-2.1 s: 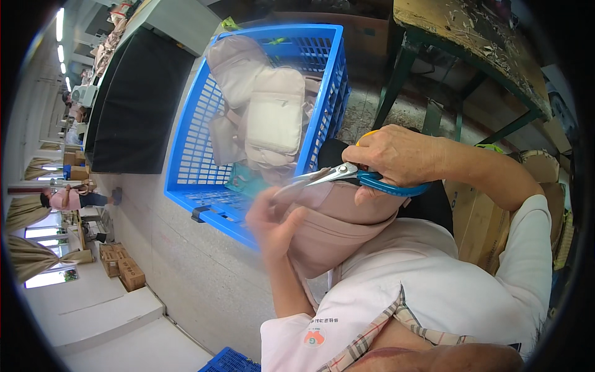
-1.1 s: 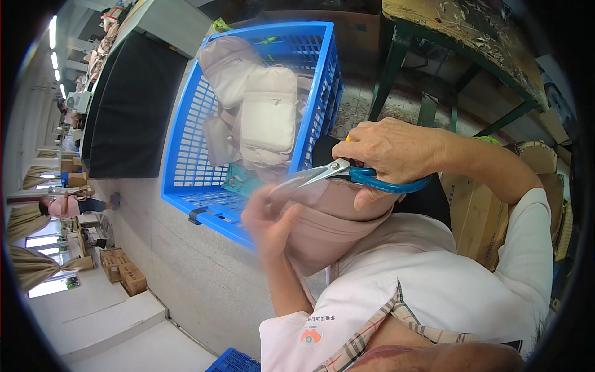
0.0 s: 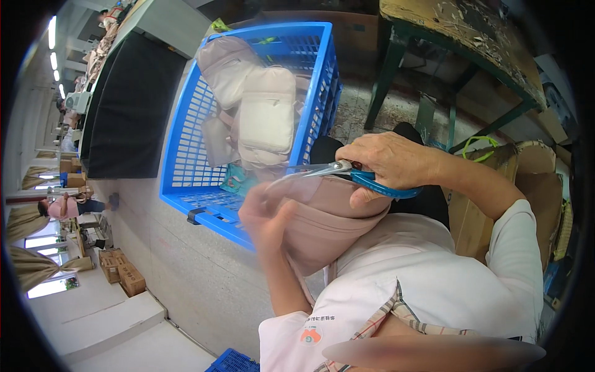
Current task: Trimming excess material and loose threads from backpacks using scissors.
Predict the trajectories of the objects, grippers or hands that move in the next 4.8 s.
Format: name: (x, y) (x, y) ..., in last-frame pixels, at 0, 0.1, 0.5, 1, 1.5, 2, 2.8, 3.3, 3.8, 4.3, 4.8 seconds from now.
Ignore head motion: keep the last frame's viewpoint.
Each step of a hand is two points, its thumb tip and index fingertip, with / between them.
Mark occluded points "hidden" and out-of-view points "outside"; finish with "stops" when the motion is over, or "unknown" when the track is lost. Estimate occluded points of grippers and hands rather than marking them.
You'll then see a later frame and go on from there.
scissors with blue and yellow handles: (349, 169) (349, 169) (352, 163) (369, 173) (374, 174) (377, 175) (436, 122) (494, 77) (509, 75) (509, 76) (509, 101)
pink backpack panel with straps: (325, 219) (320, 219) (317, 223) (321, 228) (326, 225) (324, 221) (364, 127) (440, 52) (458, 39) (461, 40) (462, 51)
left hand: (296, 201)/(277, 187) (298, 202)/(284, 184) (308, 195)/(297, 176) (323, 195)/(312, 179) (331, 195)/(319, 178) (331, 190)/(319, 174) (340, 60)/(330, 46) outside outside outside (479, 11)/(478, 10)
right hand: (358, 207)/(351, 162) (357, 201)/(353, 163) (349, 196)/(336, 163) (359, 202)/(345, 175) unknown

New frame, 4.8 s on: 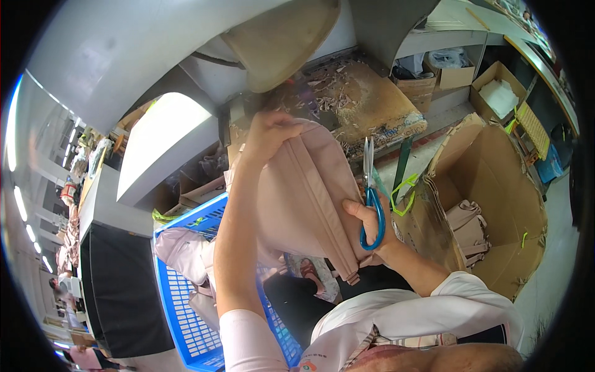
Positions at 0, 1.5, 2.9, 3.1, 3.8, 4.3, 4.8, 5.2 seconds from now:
scissors with blue and yellow handles: (370, 191) (308, 253) (296, 270) (299, 266) (298, 272) (296, 269) (311, 261) (300, 249)
pink backpack panel with straps: (302, 197) (272, 309) (287, 313) (288, 312) (290, 313) (290, 311) (291, 311) (285, 309)
left hand: (299, 129)/(299, 126) (235, 317)/(235, 311) (258, 315)/(257, 305) (261, 315)/(256, 306) (270, 315)/(262, 305) (270, 312)/(261, 304) (267, 314)/(253, 312) (266, 307)/(255, 304)
right hand: (346, 206)/(348, 191) (318, 280)/(291, 232) (306, 279)/(289, 257) (310, 263)/(294, 250) (323, 298)/(297, 261) (315, 296)/(301, 260) (333, 287)/(304, 253) (318, 285)/(299, 252)

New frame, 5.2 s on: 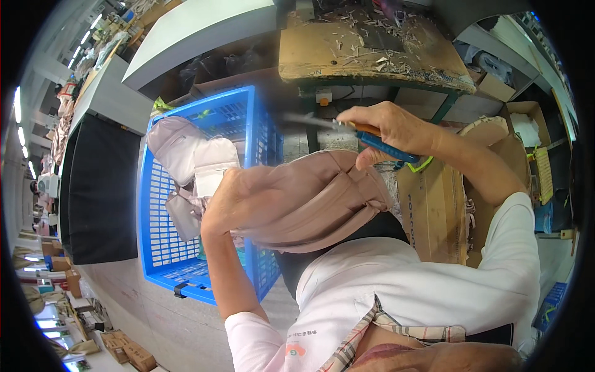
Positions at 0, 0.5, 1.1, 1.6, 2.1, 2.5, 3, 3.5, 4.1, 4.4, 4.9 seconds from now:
scissors with blue and yellow handles: (353, 130) (369, 132) (385, 138) (414, 163) (437, 135) (432, 81) (420, 65) (422, 65) (432, 105) (394, 171) (381, 168)
pink backpack panel with straps: (309, 202) (306, 195) (303, 199) (303, 186) (325, 131) (325, 80) (316, 66) (317, 64) (325, 85) (303, 171) (293, 198)
left hand: (286, 194)/(273, 188) (227, 200)/(223, 183) (238, 205)/(231, 192) (230, 177)/(226, 168) (225, 99)/(224, 90) (223, 39)/(223, 37) (216, 30)/(215, 29) (217, 25)/(217, 24) (224, 44)/(227, 42) (218, 150)/(218, 140) (212, 179)/(210, 169)
right hand: (361, 177)/(347, 136) (355, 156)/(347, 135) (373, 157)/(364, 139) (404, 177)/(393, 163) (421, 140)/(418, 125) (414, 78)/(414, 73) (401, 60)/(397, 59) (401, 63)/(401, 61) (413, 104)/(409, 96) (382, 181)/(385, 159) (382, 194)/(383, 157)

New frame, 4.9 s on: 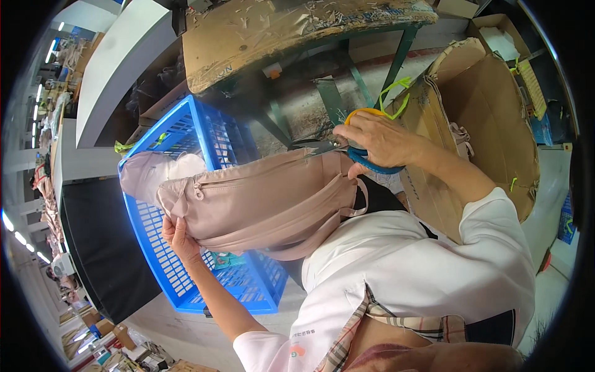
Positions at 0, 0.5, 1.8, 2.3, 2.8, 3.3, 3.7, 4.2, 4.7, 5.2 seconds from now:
scissors with blue and yellow handles: (344, 147) (342, 150) (297, 187) (273, 207) (263, 217) (267, 219) (259, 230) (263, 232) (268, 226) (277, 236)
pink backpack panel with straps: (265, 202) (262, 206) (259, 238) (260, 245) (258, 250) (258, 251) (255, 256) (244, 274) (241, 280) (247, 290)
left hand: (181, 218)/(175, 209) (183, 225)/(178, 213) (194, 268)/(179, 254) (199, 276)/(184, 264) (203, 280)/(188, 270) (207, 285)/(192, 276) (207, 290)/(195, 280) (210, 290)/(197, 280) (191, 287)/(180, 283) (206, 302)/(198, 306)
right hand: (353, 176)/(343, 132) (347, 177)/(350, 147) (310, 211)/(302, 173) (297, 230)/(275, 194) (284, 239)/(270, 202) (286, 242)/(278, 204) (285, 256)/(264, 215) (279, 254)/(274, 221) (283, 248)/(272, 214) (292, 252)/(270, 226)

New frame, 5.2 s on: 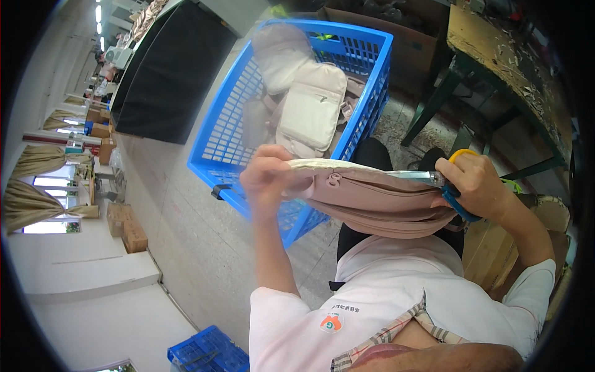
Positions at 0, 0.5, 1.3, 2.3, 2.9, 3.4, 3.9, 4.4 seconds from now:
scissors with blue and yellow handles: (439, 180) (432, 196) (435, 189) (426, 184) (412, 167) (389, 166) (404, 160) (435, 203)
pink backpack panel with straps: (367, 198) (359, 209) (364, 202) (359, 201) (371, 196) (370, 199) (364, 197) (346, 194)
left hand: (295, 173)/(286, 166) (286, 195)/(281, 183) (290, 173)/(283, 159) (290, 171)/(280, 157) (306, 166)/(296, 152) (303, 168)/(300, 154) (299, 172)/(291, 155) (282, 226)/(270, 225)
right hand: (434, 203)/(444, 168) (425, 216)/(435, 180) (431, 223)/(441, 184) (421, 215)/(430, 175) (407, 205)/(416, 155) (388, 201)/(392, 153) (403, 196)/(406, 150) (443, 190)/(433, 173)

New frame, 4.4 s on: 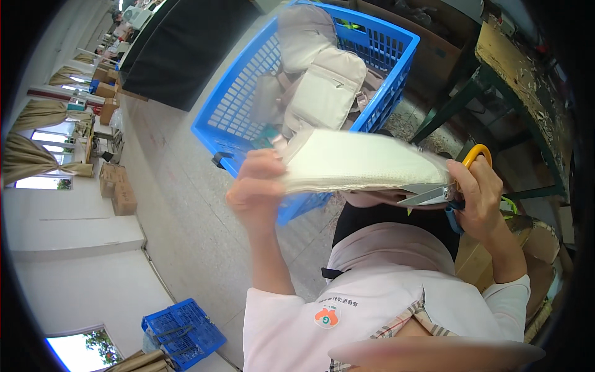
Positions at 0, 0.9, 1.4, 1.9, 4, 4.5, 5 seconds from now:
scissors with blue and yellow handles: (449, 193) (441, 190) (468, 146) (529, 174) (546, 140) (510, 145) (560, 182)
pink backpack panel with straps: (367, 167) (375, 177) (398, 165) (469, 139) (439, 81) (462, 122) (497, 131)
left hand: (294, 192)/(282, 188) (321, 192)/(315, 186) (319, 153)/(320, 142) (399, 42)/(387, 42) (346, 21)/(350, 33) (465, 114)/(461, 114) (418, 57)/(414, 49)
right hand: (456, 184)/(452, 162) (445, 189)/(442, 169) (456, 170)/(456, 135) (509, 179)/(522, 156) (533, 134)/(545, 123) (488, 148)/(503, 122) (550, 176)/(551, 160)

